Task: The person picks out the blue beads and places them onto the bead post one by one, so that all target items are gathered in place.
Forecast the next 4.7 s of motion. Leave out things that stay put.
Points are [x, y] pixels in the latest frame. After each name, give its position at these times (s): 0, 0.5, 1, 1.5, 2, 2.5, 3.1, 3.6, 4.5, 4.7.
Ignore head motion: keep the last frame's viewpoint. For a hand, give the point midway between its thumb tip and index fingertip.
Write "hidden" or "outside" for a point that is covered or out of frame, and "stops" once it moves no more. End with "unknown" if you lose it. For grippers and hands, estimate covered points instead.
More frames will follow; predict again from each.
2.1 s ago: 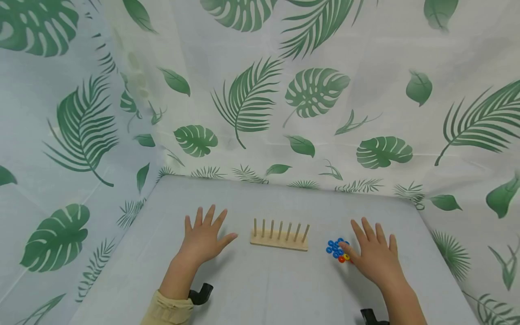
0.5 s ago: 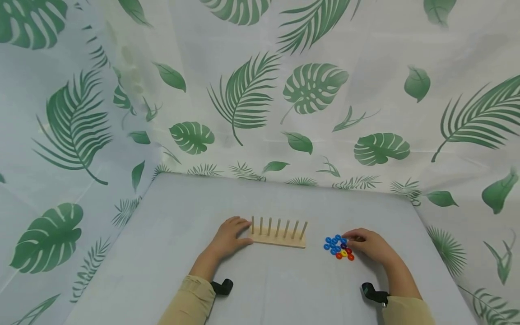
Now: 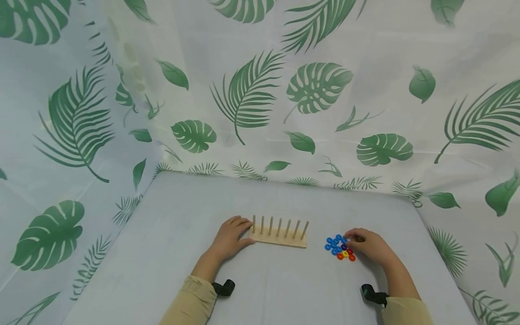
blue bead: [344, 240] [346, 238] [344, 226] [326, 219] [311, 219] [307, 223] [304, 232] [303, 235] stops
right hand: [352, 240] [353, 239] [350, 227] [333, 220] [318, 219] [313, 224] [311, 234] stops

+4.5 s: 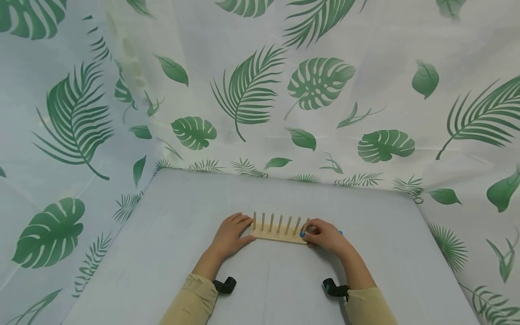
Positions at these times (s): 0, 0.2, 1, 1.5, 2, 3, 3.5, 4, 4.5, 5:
blue bead: [339, 233] [339, 233] [339, 233] [339, 233] [339, 233] [342, 227] [344, 223] [334, 215] [319, 215] [310, 216]
right hand: [311, 234] [313, 232] [333, 226] [352, 223] [349, 228] [349, 227] [350, 223] [341, 216] [325, 215] [317, 216]

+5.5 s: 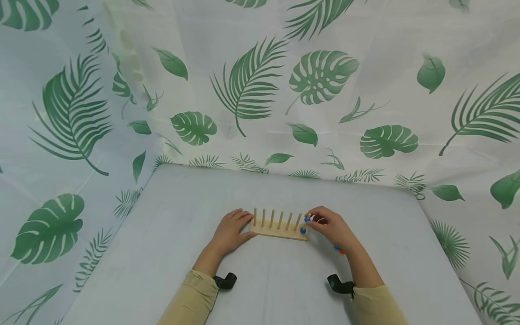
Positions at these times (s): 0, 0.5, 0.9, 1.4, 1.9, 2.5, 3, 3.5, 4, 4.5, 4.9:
blue bead: [307, 219] [303, 229] stops
blue bead: [338, 231] [338, 231] [338, 231] [338, 231] [338, 231] [338, 231] [338, 231] [338, 231] [340, 230] [341, 226] [340, 220]
right hand: [314, 219] [311, 228] [311, 230] [311, 230] [311, 230] [335, 217] [348, 225] [347, 229] [347, 229] [348, 226] [346, 221]

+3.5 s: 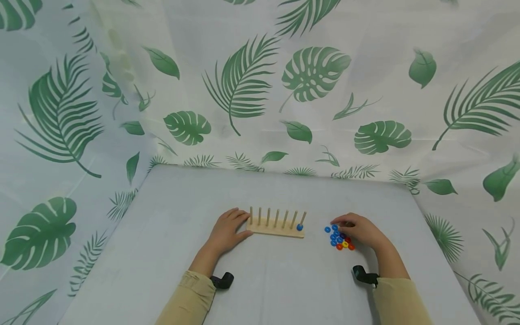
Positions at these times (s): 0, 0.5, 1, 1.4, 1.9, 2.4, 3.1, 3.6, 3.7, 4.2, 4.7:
blue bead: [335, 227] [336, 226] [337, 223] [335, 217] [325, 212] [312, 210] [304, 216] [300, 224] stops
right hand: [343, 226] [343, 225] [344, 223] [342, 218] [331, 212] [318, 210] [311, 217] [309, 223] stops

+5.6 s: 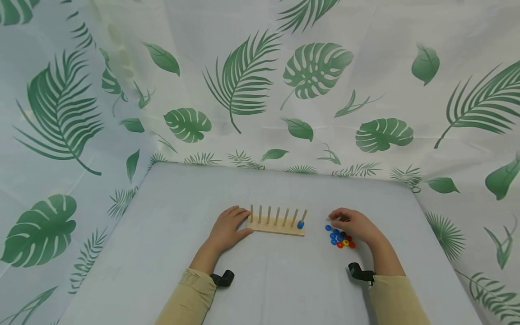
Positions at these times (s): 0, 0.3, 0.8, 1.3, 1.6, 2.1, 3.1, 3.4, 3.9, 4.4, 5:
blue bead: [328, 227] [328, 227] [328, 222] [328, 221] [329, 221] [331, 220] [319, 208] [312, 207] [307, 209] [303, 217] [301, 222]
right hand: [338, 220] [336, 222] [336, 219] [336, 220] [337, 220] [338, 218] [325, 208] [320, 208] [313, 210] [311, 216] [308, 222]

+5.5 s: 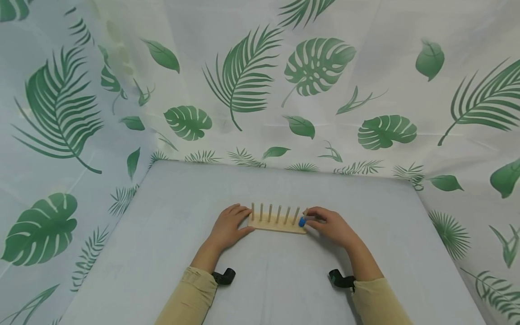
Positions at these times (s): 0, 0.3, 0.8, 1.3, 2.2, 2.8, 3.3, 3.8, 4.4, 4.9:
blue bead: [337, 230] [337, 230] [337, 230] [337, 230] [338, 223] [338, 222] [340, 219] [335, 211] [321, 207] [311, 207]
right hand: [313, 218] [330, 215] [348, 220] [345, 224] [345, 223] [344, 221] [346, 220] [341, 212] [327, 208] [318, 207]

